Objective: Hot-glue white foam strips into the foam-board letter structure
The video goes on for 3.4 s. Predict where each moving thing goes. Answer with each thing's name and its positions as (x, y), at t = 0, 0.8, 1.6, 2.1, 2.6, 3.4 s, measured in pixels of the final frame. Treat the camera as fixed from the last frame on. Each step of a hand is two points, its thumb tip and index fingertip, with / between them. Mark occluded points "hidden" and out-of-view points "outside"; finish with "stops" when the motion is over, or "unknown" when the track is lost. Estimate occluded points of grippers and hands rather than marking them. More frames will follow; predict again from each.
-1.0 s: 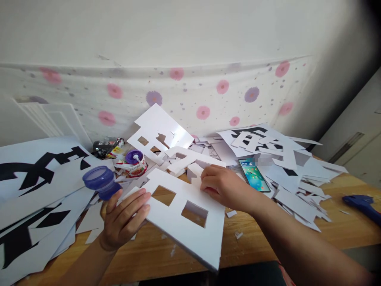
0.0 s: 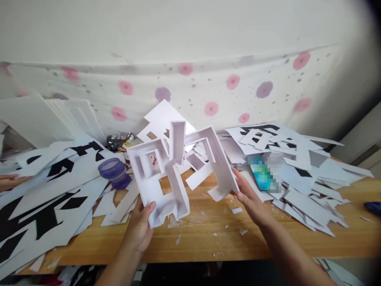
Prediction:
white foam-board letter structure: (176, 169) (187, 213) (189, 204) (190, 205) (188, 206) (186, 209)
left hand: (158, 199)/(155, 191) (156, 224)/(157, 210) (158, 208)/(159, 204) (157, 216)/(156, 203) (157, 209)/(157, 201) (155, 208)/(154, 203)
right hand: (236, 191)/(231, 169) (239, 228)/(229, 210) (238, 219)/(232, 202) (241, 224)/(236, 203) (253, 219)/(246, 202) (274, 189)/(274, 183)

